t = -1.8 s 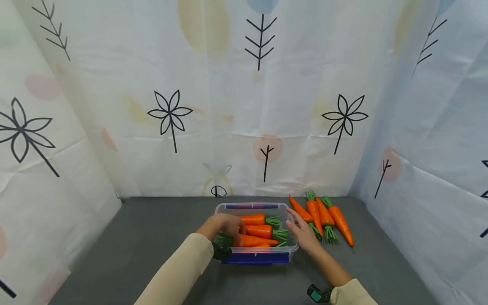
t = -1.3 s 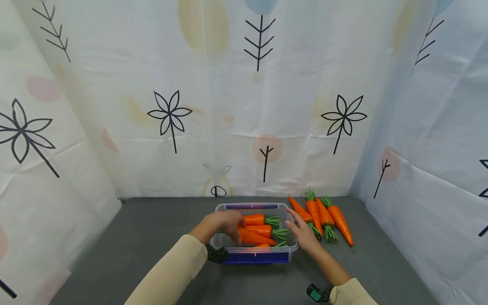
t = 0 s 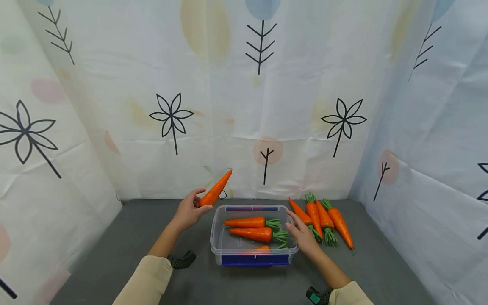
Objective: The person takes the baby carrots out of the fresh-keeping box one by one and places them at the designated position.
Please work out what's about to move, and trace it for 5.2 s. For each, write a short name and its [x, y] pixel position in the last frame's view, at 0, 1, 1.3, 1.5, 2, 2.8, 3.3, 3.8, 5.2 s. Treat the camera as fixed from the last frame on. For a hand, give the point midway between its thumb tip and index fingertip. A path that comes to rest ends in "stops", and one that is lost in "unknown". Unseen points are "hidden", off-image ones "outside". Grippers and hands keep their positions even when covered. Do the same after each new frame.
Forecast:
orange carrot with green top: [215, 191] [196, 215] [198, 216] [197, 217] [196, 217] [201, 218] stops
left hand: [206, 199] [189, 221] [189, 222] [189, 222] [188, 223] [193, 214] [210, 202] [231, 205] [255, 242]

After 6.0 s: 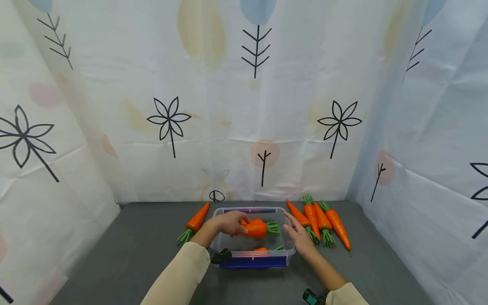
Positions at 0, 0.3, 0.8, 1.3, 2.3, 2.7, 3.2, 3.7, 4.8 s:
orange carrot with green top: [251, 229] [246, 225] [233, 205] [211, 202] [186, 211] [185, 217] [186, 219] stops
left hand: [248, 231] [244, 221] [228, 207] [205, 204] [178, 215] [178, 220] [177, 221] [187, 205] [241, 210]

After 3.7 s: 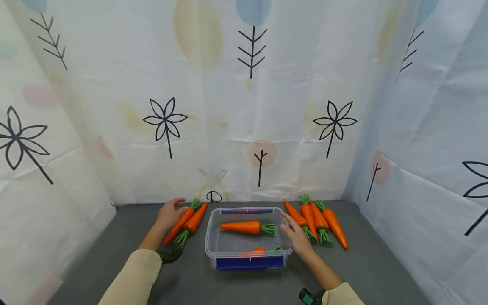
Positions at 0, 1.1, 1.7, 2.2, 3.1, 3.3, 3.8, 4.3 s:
orange carrot with green top: [244, 227] [244, 227] [246, 227] [247, 232] [242, 215] [240, 213] [226, 206] [205, 208]
left hand: [184, 205] [238, 210] [247, 226] [242, 236] [237, 218] [234, 217] [220, 211] [199, 212]

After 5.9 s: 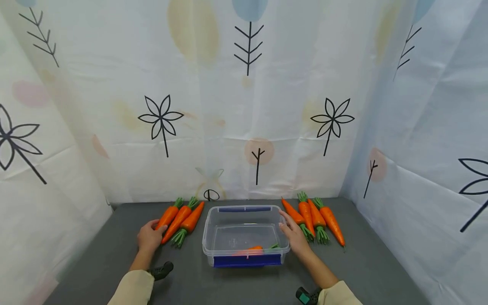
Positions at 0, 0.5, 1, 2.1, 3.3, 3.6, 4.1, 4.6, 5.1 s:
orange carrot with green top: [251, 250] [251, 250] [251, 250] [251, 250] [251, 250] [253, 248] [250, 246] [250, 235] [238, 219]
left hand: [158, 226] [158, 225] [166, 214] [227, 212] [250, 241] [254, 244] [258, 246] [252, 238] [239, 221]

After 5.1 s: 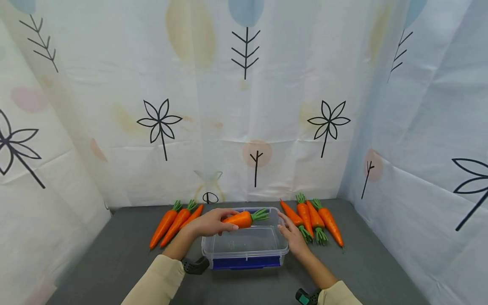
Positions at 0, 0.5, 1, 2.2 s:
orange carrot with green top: [236, 221] [212, 211] [184, 207] [152, 223]
left hand: [238, 223] [212, 211] [182, 208] [145, 227]

